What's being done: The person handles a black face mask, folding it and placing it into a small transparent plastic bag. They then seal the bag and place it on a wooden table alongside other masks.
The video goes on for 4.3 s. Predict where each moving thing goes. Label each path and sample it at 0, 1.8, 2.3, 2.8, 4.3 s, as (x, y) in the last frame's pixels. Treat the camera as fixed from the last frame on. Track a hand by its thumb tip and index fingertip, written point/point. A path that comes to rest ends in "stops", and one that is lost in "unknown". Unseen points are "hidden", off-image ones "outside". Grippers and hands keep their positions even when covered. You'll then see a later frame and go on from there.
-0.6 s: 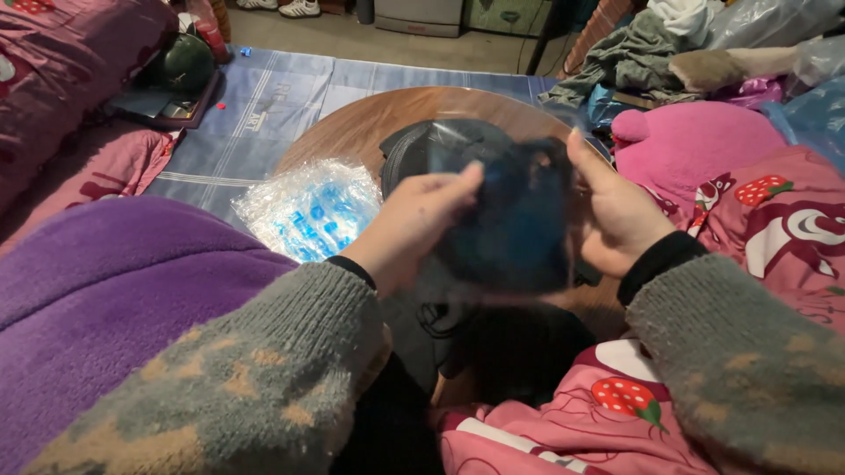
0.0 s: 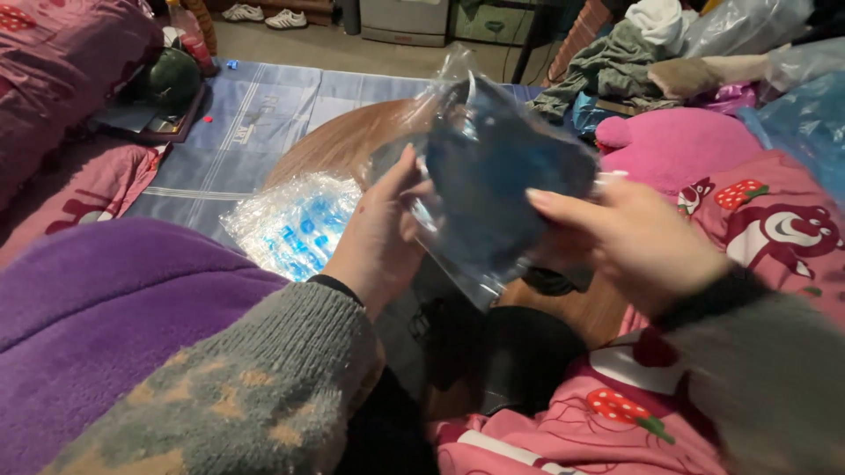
left hand: (413, 143)/(445, 155) (418, 181)/(441, 189) (458, 210)/(467, 214) (364, 320)/(414, 325) (467, 237)/(474, 274)

